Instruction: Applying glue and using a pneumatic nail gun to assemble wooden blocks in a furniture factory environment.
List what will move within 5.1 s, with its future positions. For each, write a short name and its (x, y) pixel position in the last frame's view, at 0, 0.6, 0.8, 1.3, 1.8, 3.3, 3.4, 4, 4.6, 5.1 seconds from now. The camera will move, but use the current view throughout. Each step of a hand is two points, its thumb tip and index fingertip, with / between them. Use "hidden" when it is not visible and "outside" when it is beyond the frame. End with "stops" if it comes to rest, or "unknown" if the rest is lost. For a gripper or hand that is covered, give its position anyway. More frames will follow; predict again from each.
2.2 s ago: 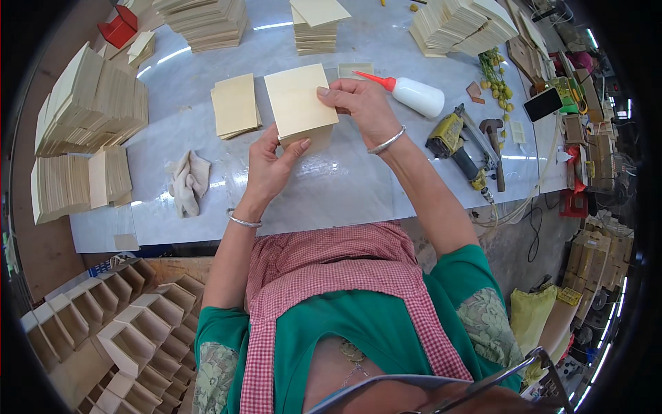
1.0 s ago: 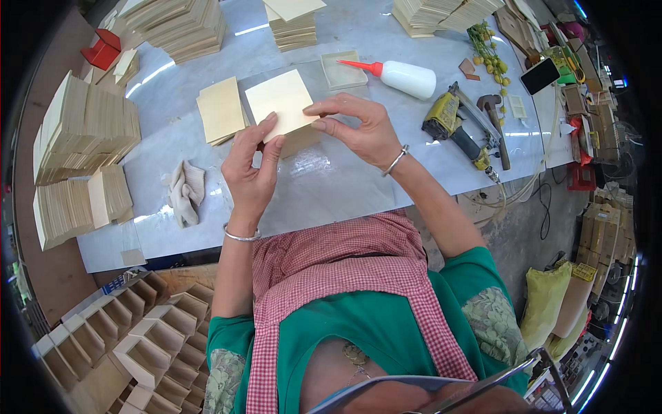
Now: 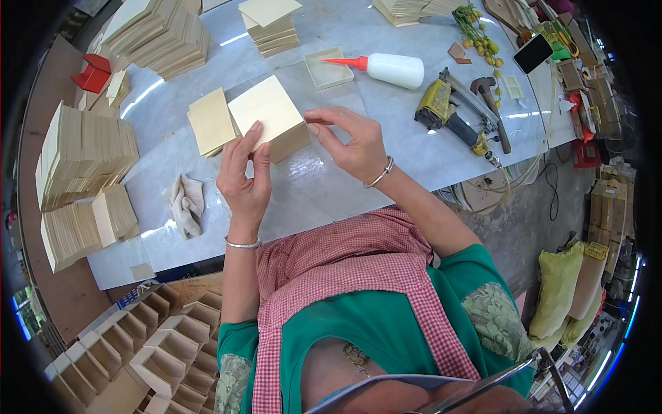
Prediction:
right hand: (315, 128)/(312, 112) (313, 130)/(309, 120) (314, 132)/(310, 120) (316, 127)/(308, 107) (310, 127)/(294, 118) (317, 128)/(304, 118) (381, 121)/(378, 93) (456, 132)/(457, 94) (314, 127)/(298, 115) (313, 125)/(299, 113)

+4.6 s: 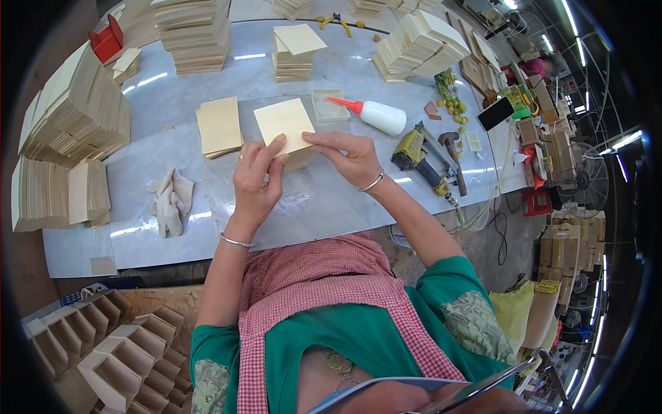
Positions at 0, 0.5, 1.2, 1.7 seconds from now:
right hand: (317, 150)/(307, 137) (317, 149)/(308, 136) (318, 149)/(309, 138) (338, 111)/(335, 103)

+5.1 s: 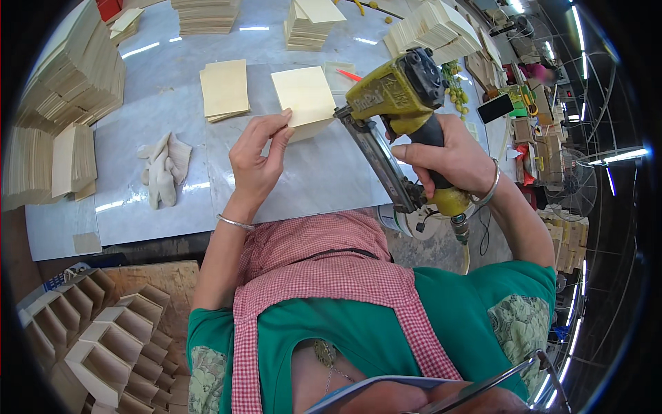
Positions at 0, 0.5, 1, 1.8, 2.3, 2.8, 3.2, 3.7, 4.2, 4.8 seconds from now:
square plywood panel: (304, 95) (302, 94) (301, 94) (300, 91) (301, 92) (302, 92) (302, 90) (301, 94) (297, 94) (310, 118)
thick rectangular wooden board: (309, 131) (305, 132) (304, 133) (299, 133) (295, 134) (294, 134) (294, 134) (303, 130) (308, 133) (321, 155)
yellow pneumatic nail gun: (408, 118) (390, 121) (383, 121) (371, 119) (373, 119) (371, 117) (367, 119) (427, 137) (417, 156) (413, 152)
left hand: (289, 130)/(288, 114) (289, 128)/(290, 114) (289, 129)/(291, 114) (289, 128)/(292, 110) (288, 101)/(290, 111) (288, 101)/(290, 110) (288, 100)/(291, 109) (286, 100)/(287, 107) (274, 101)/(280, 111) (304, 114)/(287, 112)
right hand: (398, 153)/(397, 147) (378, 158)/(377, 149) (377, 163)/(377, 154) (363, 163)/(370, 160) (366, 165)/(370, 161) (362, 165)/(364, 157) (365, 165)/(374, 160) (417, 163)/(423, 158) (413, 170)/(429, 150) (414, 157)/(426, 140)

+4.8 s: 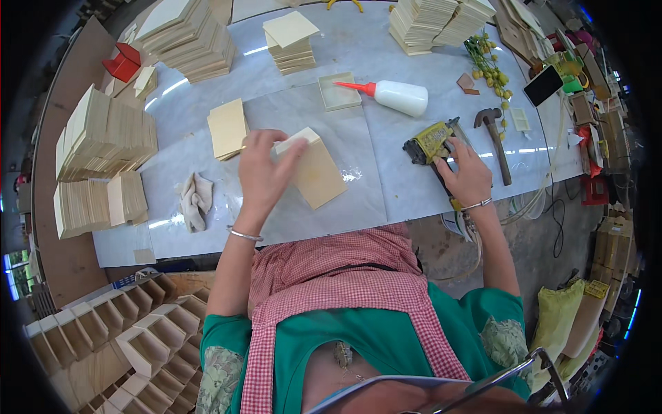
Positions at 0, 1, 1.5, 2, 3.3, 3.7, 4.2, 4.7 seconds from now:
square plywood panel: (300, 141) (297, 144) (284, 143) stops
thick rectangular wooden board: (318, 176) (317, 176) (297, 161) (291, 165) (293, 166) (290, 168) (284, 168) (284, 168)
white glue bottle with red nozzle: (399, 97) (389, 95) (434, 97) (370, 101) (366, 98) (409, 101) (423, 81) (403, 90)
left hand: (291, 139)/(278, 140) (328, 178)/(329, 174) (287, 168)/(283, 160) (285, 173)/(281, 166) (287, 174)/(282, 166) (285, 175)/(281, 169) (257, 171)/(252, 155) (288, 49)/(279, 64)
right hand: (440, 160)/(452, 137) (401, 119)/(403, 87) (457, 84)/(441, 81) (379, 76)/(377, 77) (363, 82)/(374, 58) (411, 85)/(417, 65) (442, 62)/(424, 68) (413, 70)/(418, 74)

